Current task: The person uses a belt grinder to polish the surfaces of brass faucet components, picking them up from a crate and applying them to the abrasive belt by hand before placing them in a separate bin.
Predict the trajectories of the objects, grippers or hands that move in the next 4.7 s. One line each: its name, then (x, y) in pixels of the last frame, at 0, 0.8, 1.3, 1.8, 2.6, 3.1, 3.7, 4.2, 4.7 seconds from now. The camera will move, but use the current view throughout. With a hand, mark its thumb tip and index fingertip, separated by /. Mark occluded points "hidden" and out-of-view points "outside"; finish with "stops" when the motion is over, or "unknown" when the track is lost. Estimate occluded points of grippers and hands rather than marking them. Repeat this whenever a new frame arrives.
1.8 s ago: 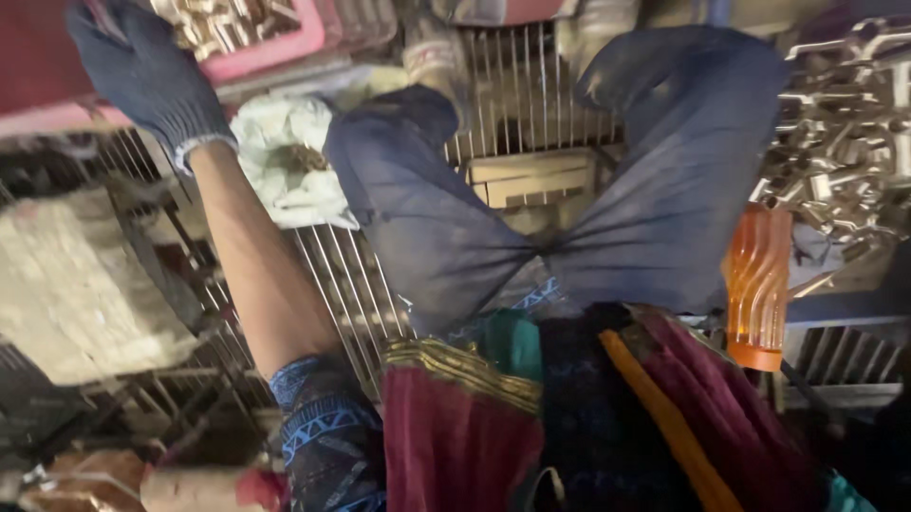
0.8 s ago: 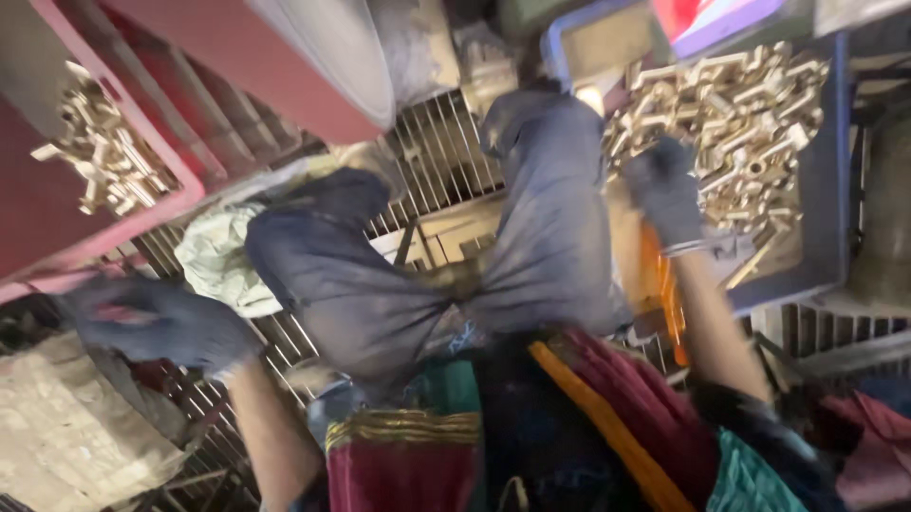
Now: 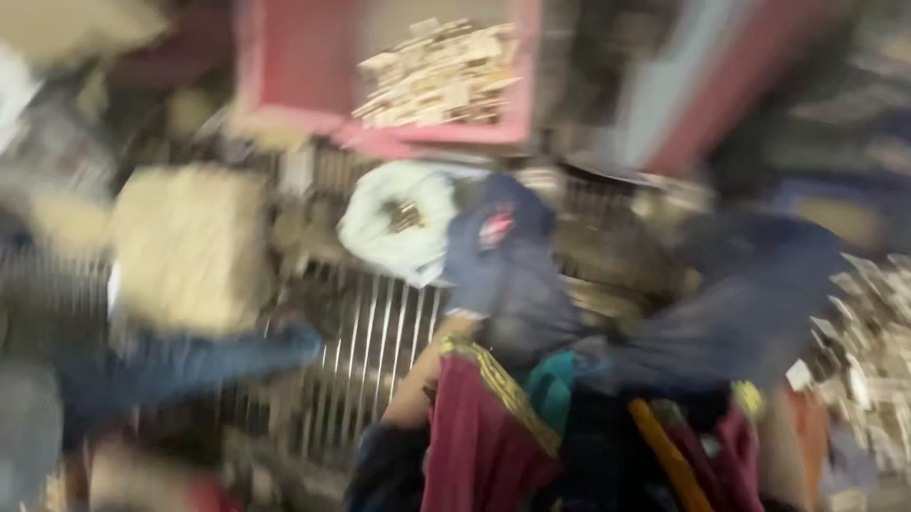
brass faucet body: hidden (694, 270) (520, 256) (481, 177) (458, 250) (428, 188) (432, 227) (479, 166) (489, 174)
small red and white pad: (495, 226) (301, 314) (438, 239) (426, 180) (406, 243) (379, 185) (403, 179) (424, 175) (453, 202)
left hand: (500, 248)/(494, 215) (324, 326)/(312, 312) (456, 296)/(429, 261) (417, 183)/(425, 173) (422, 252)/(404, 224) (388, 188)/(390, 189) (384, 231)/(391, 223) (413, 180)/(419, 163) (429, 182)/(453, 186)
right hand: (675, 233)/(694, 220) (683, 282)/(696, 264) (558, 256)/(568, 227) (506, 149)/(510, 143) (492, 247)/(495, 208) (459, 190)/(465, 167) (462, 224)/(461, 198) (511, 150)/(516, 143) (509, 141)/(506, 152)

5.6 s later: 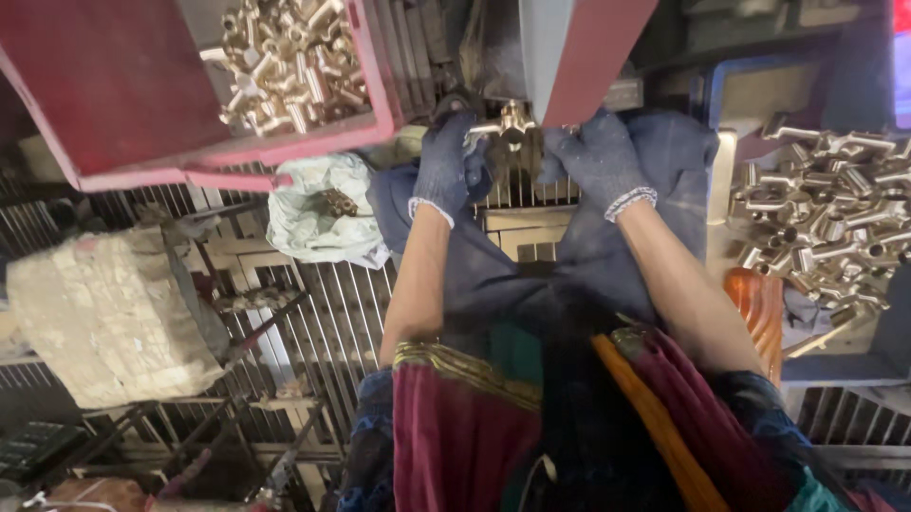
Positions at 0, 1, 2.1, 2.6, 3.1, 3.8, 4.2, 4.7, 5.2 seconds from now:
brass faucet body: (514, 127) (556, 301) (606, 119) (524, 153) (507, 126) (597, 150) (592, 108) (578, 136) (514, 113)
small red and white pad: hidden (495, 243) (551, 135) (459, 146) (483, 142) (517, 136) (532, 135) hidden hidden
left hand: (463, 114)/(472, 122) (495, 289)/(474, 254) (527, 108)/(550, 115) (474, 164)/(460, 131) (460, 109)/(467, 123) (500, 142)/(514, 125) (527, 118)/(517, 115) (508, 138)/(516, 136) (466, 106)/(465, 100)
right hand: (548, 129)/(550, 124) (586, 338)/(556, 268) (642, 80)/(634, 94) (574, 167)/(595, 120) (542, 129)/(541, 113) (643, 139)/(653, 129) (628, 71)/(618, 81) (614, 127)/(622, 113) (554, 127)/(574, 95)

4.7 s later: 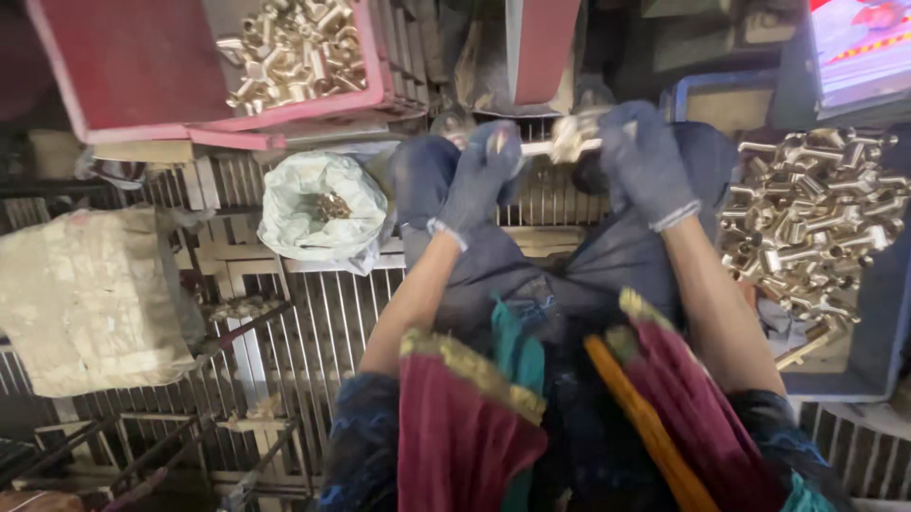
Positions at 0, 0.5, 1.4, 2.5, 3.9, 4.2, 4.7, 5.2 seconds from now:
brass faucet body: (568, 139) (509, 119) (584, 123) (563, 120) (584, 119) (580, 116) (580, 120) (570, 120)
small red and white pad: hidden hidden (508, 107) hidden (507, 94) (515, 91) (531, 132) (523, 124)
left hand: (504, 141)/(511, 140) (465, 113)/(464, 108) (496, 117)/(498, 85) (482, 109)/(486, 93) (516, 137)/(490, 88) (521, 119)/(504, 87) (512, 106)/(520, 99) (510, 104)/(515, 95)
right hand: (601, 130)/(608, 120) (546, 132)/(565, 105) (620, 134)/(644, 113) (599, 114)/(612, 93) (616, 132)/(637, 111) (612, 116)/(627, 91) (611, 101)/(612, 98) (600, 86)/(598, 85)

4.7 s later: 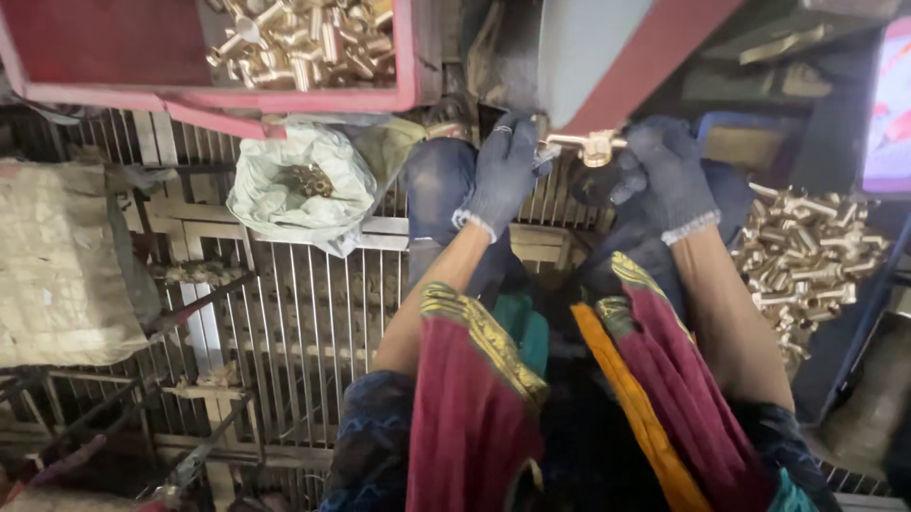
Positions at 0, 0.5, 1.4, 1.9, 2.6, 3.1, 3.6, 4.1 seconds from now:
brass faucet body: (598, 146) (585, 142) (554, 288) (610, 150) (601, 141) (609, 159) (600, 224) (624, 132)
small red and white pad: (545, 151) (535, 139) (504, 216) (531, 115) (541, 133) (560, 156) (561, 171) (553, 101)
left hand: (530, 122)/(537, 114) (525, 116)/(530, 105) (511, 249)/(514, 214) (536, 151)/(522, 102) (534, 126)/(537, 107) (547, 128)/(560, 122) (544, 176)/(554, 155) (552, 137)/(541, 88)
right hand: (633, 134)/(633, 128) (622, 113)/(618, 110) (611, 297)/(570, 288) (628, 154)/(650, 144) (632, 137)/(643, 127) (640, 150)/(648, 146) (648, 226)/(633, 220) (659, 140)/(680, 127)

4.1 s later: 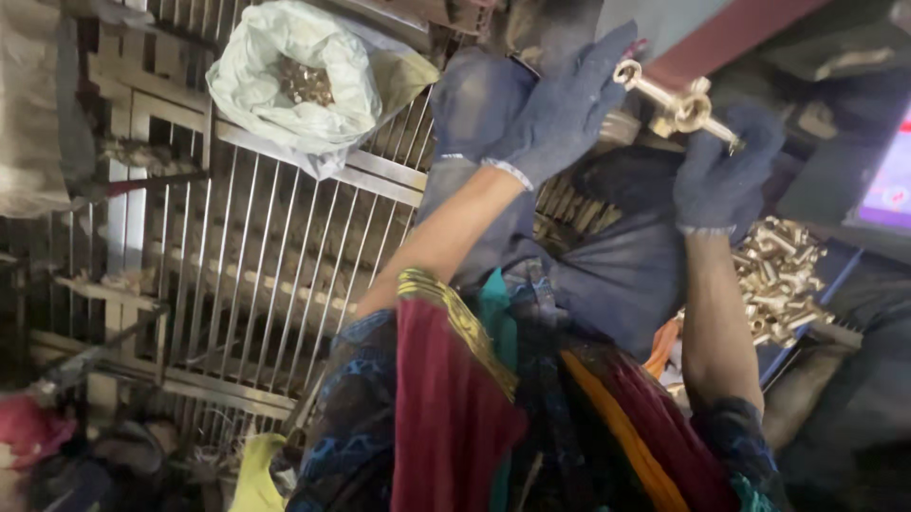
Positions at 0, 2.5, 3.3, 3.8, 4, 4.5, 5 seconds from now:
brass faucet body: hidden hidden (659, 233) (653, 135) (648, 112) (670, 147) (605, 74)
small red and white pad: (636, 50) hidden (596, 166) (592, 72) (576, 111) (606, 103) (548, 23)
left hand: (620, 90)/(630, 31) (372, 8)/outside (556, 215)/(565, 166) (587, 87)/(587, 70) (578, 107)/(571, 85) (600, 116)/(604, 116) (549, 63)/(545, 28)
right hand: (710, 131)/(736, 123) (726, 278)/(750, 267) (734, 274)/(747, 258) (694, 150)/(712, 137) (692, 123)/(692, 120) (706, 170)/(706, 160) (646, 108)/(678, 95)

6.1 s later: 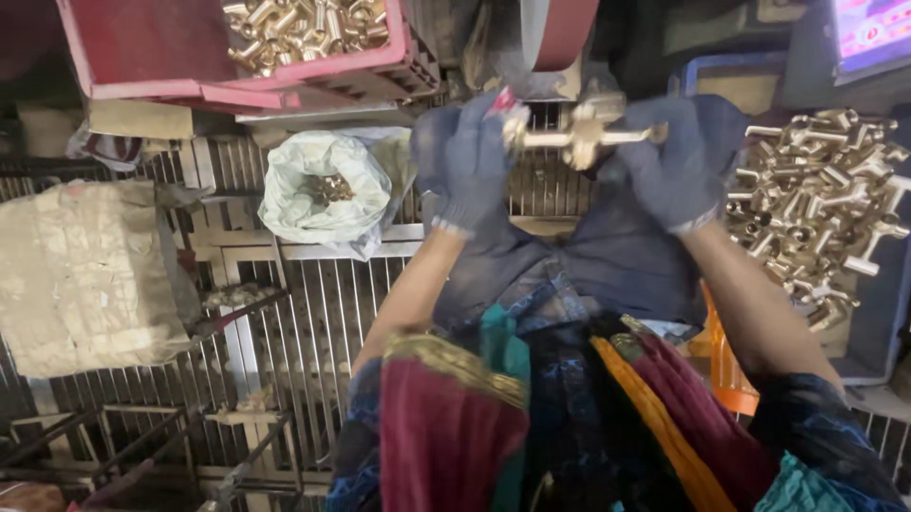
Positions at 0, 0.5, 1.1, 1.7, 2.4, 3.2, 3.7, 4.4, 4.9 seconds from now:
brass faucet body: (585, 137) (588, 85) (614, 89) (517, 78) (575, 125) (582, 71) (576, 73) (524, 70) (515, 83)
small red and white pad: (508, 108) (522, 78) (537, 70) (459, 59) (507, 182) (499, 57) (522, 104) (459, 67) hidden
left hand: (493, 117)/(501, 95) (538, 98)/(515, 74) (534, 78)/(549, 80) (474, 65)/(469, 58) (502, 207)/(502, 178) (506, 86)/(496, 67) (514, 80)/(524, 84) (479, 84)/(468, 58) (472, 74)/(476, 77)
right hand: (631, 141)/(647, 117) (626, 47)/(625, 56) (656, 71)/(657, 71) (561, 79)/(573, 62) (575, 154)/(581, 119) (615, 81)/(637, 55) (613, 44)/(609, 58) (571, 86)/(594, 39) (550, 78)/(551, 82)

